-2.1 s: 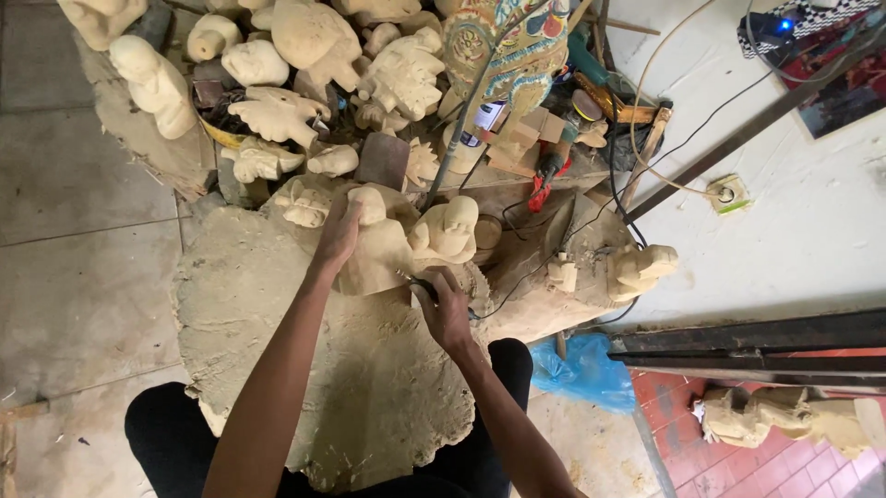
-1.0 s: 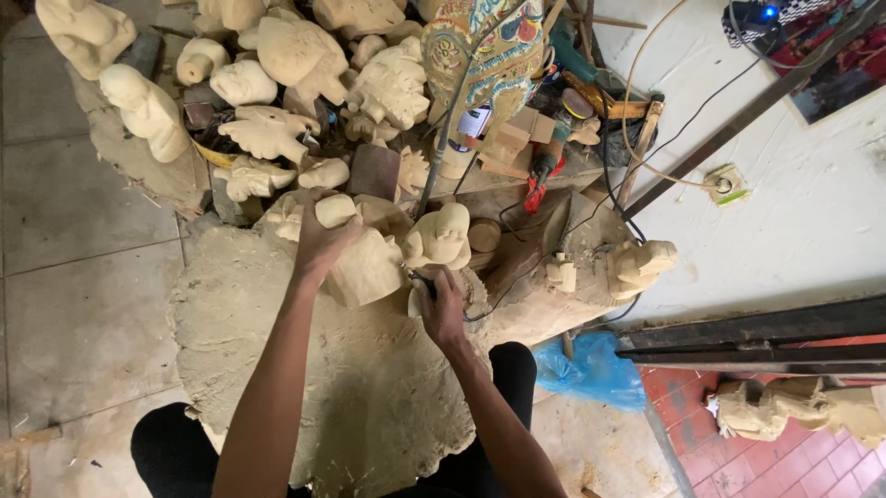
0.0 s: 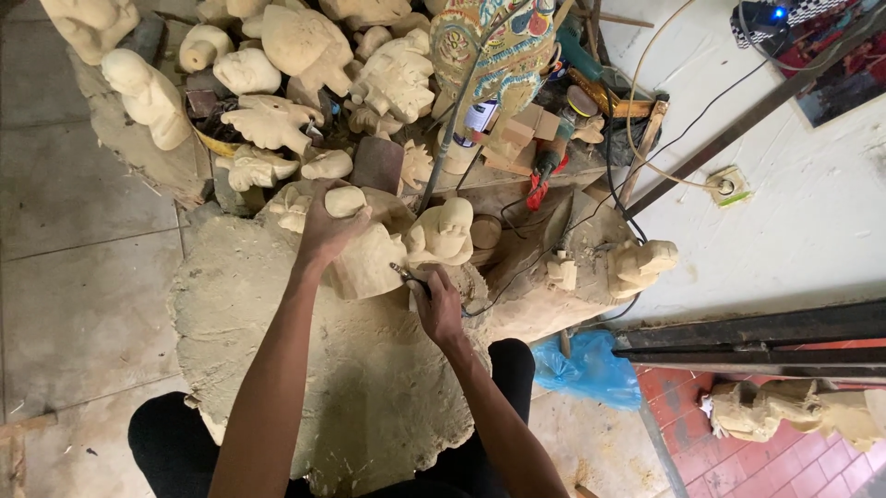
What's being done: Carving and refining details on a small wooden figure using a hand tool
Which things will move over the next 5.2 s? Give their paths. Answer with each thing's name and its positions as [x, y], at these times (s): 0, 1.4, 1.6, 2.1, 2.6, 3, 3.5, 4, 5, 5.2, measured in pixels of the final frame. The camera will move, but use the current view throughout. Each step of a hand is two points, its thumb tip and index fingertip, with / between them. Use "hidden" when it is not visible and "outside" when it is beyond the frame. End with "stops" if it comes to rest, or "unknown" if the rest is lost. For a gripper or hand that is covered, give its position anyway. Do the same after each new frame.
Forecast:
left hand: [375, 212]/[352, 188] [355, 205]/[329, 184] [354, 202]/[329, 182] [356, 200]/[330, 181] [362, 200]/[332, 179] [375, 208]/[351, 186] [382, 211]/[360, 188] [380, 212]/[357, 187] [385, 214]/[362, 187] [387, 216]/[367, 188]
right hand: [407, 279]/[412, 276] [409, 273]/[415, 270] [409, 275]/[414, 274] [407, 278]/[411, 276] [399, 289]/[401, 282] [410, 266]/[412, 258] [408, 275]/[407, 269] [409, 281]/[408, 277] [411, 277]/[414, 272] [417, 285]/[412, 280]

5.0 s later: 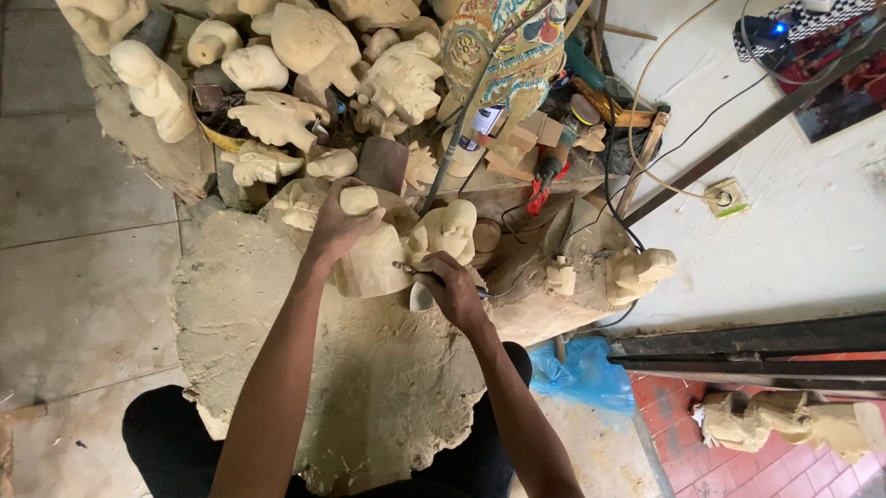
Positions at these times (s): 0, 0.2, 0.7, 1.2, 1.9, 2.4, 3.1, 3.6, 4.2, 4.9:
left hand: [391, 213]/[369, 186] [393, 216]/[373, 188] [387, 218]/[369, 189] [388, 227]/[373, 193] [384, 227]/[368, 191] [379, 224]/[363, 189] [369, 220]/[357, 188] [377, 231]/[358, 194] [385, 233]/[364, 196] [378, 232]/[355, 196]

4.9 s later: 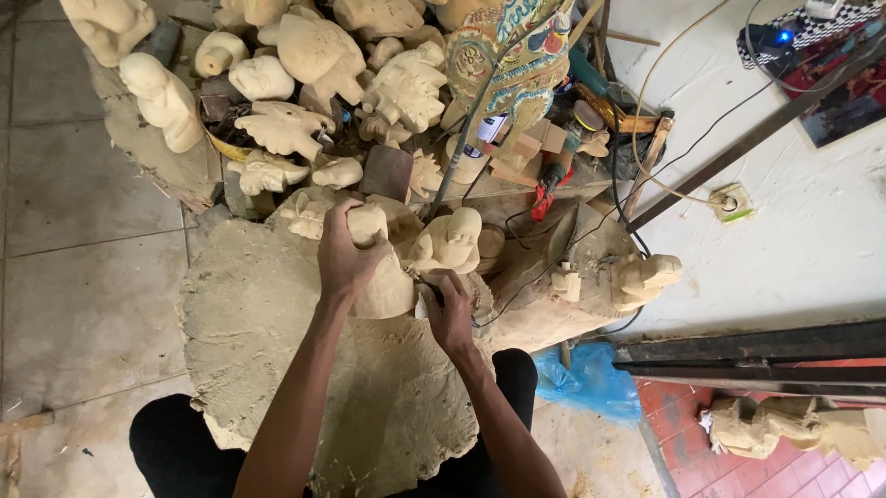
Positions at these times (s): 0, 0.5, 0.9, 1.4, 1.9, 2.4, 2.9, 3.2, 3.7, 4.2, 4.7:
black corded rotary carving tool: [436, 290] [441, 293] [428, 290] [432, 283] [422, 291] [420, 310] [421, 310] [421, 315] [418, 310] [428, 284] [425, 286]
left hand: [382, 242]/[360, 207] [393, 232]/[365, 199] [407, 242]/[374, 204] [402, 239]/[380, 211] [402, 231]/[376, 206] [378, 222]/[352, 202] [379, 221]/[351, 203] [380, 221]/[352, 201] [376, 221]/[349, 201] [391, 239]/[373, 216] [393, 240]/[374, 214]
right hand: [420, 284]/[422, 279] [426, 288]/[430, 280] [415, 284]/[420, 281] [416, 273]/[420, 269] [406, 285]/[412, 280] [397, 308]/[396, 302] [403, 305]/[404, 305] [403, 314]/[403, 311] [395, 308]/[398, 302] [412, 276]/[413, 273] [411, 280]/[412, 272]

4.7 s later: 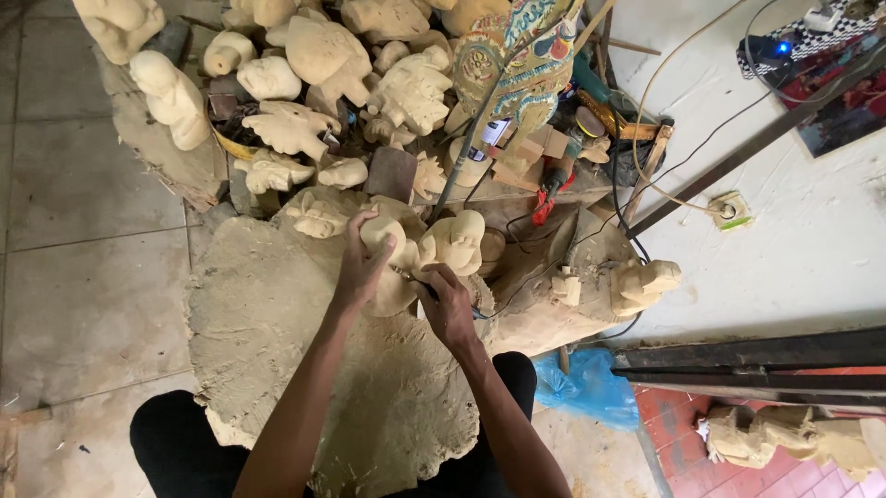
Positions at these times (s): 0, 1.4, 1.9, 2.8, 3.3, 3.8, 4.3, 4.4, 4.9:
black corded rotary carving tool: [428, 288] [434, 288] [428, 296] [430, 297] [430, 296] [423, 303] [435, 305] stops
left hand: [398, 241]/[379, 216] [392, 240]/[376, 217] [395, 244]/[380, 219] [406, 252]/[389, 224] [404, 253]/[388, 224] [403, 249]/[387, 223] [410, 244]/[380, 222] [411, 239]/[379, 216] [421, 244]/[399, 215]
right hand: [414, 281]/[415, 274] [420, 278]/[423, 274] [412, 289]/[417, 288] [414, 291]/[415, 286] [414, 288]/[414, 284] [406, 298]/[406, 292] [420, 300]/[422, 291] [414, 301]/[416, 290] [418, 292]/[420, 285]

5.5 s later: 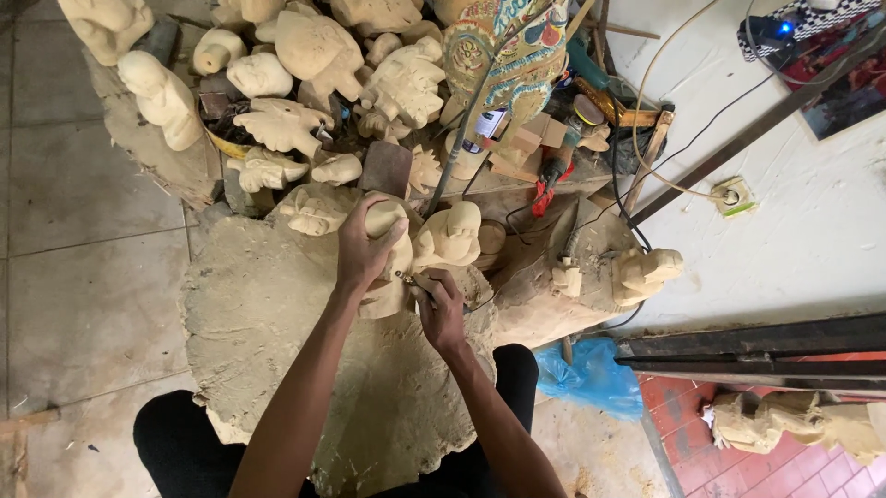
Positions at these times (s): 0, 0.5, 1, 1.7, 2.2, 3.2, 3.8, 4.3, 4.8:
black corded rotary carving tool: [426, 293] [432, 287] [435, 286] [434, 285] [435, 276] [435, 277] [434, 287] [435, 273] [435, 278]
right hand: [413, 285]/[415, 279] [420, 275]/[420, 268] [420, 276]/[423, 272] [420, 275]/[423, 269] [422, 267]/[426, 262] [422, 265]/[427, 264] [419, 277]/[424, 272] [421, 261]/[426, 261] [424, 261]/[428, 264]

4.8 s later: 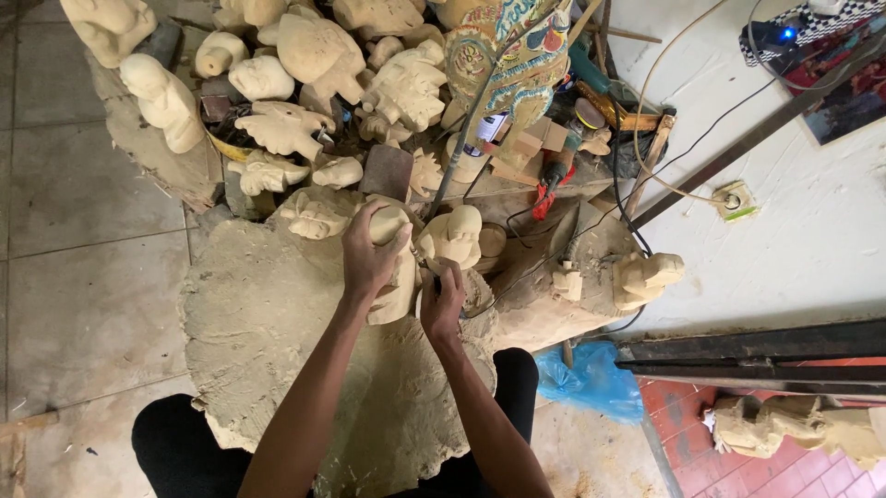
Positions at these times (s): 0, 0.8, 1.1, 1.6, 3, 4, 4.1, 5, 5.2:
black corded rotary carving tool: [436, 282] [432, 290] [431, 290] [429, 296] [428, 294] [431, 304] [430, 305] [432, 290] [431, 290]
left hand: [409, 229]/[387, 205] [413, 227]/[391, 203] [415, 225]/[391, 202] [414, 226]/[392, 203] [414, 226]/[391, 202] [412, 224]/[388, 202] [411, 222]/[387, 202] [396, 230]/[369, 199] [388, 225]/[362, 196]
right hand: [425, 265]/[429, 268] [420, 281]/[424, 274] [420, 281]/[423, 273] [417, 285]/[418, 277] [417, 286]/[421, 278] [419, 296]/[420, 288] [418, 299]/[420, 290] [423, 287]/[423, 278] [421, 284]/[422, 277]

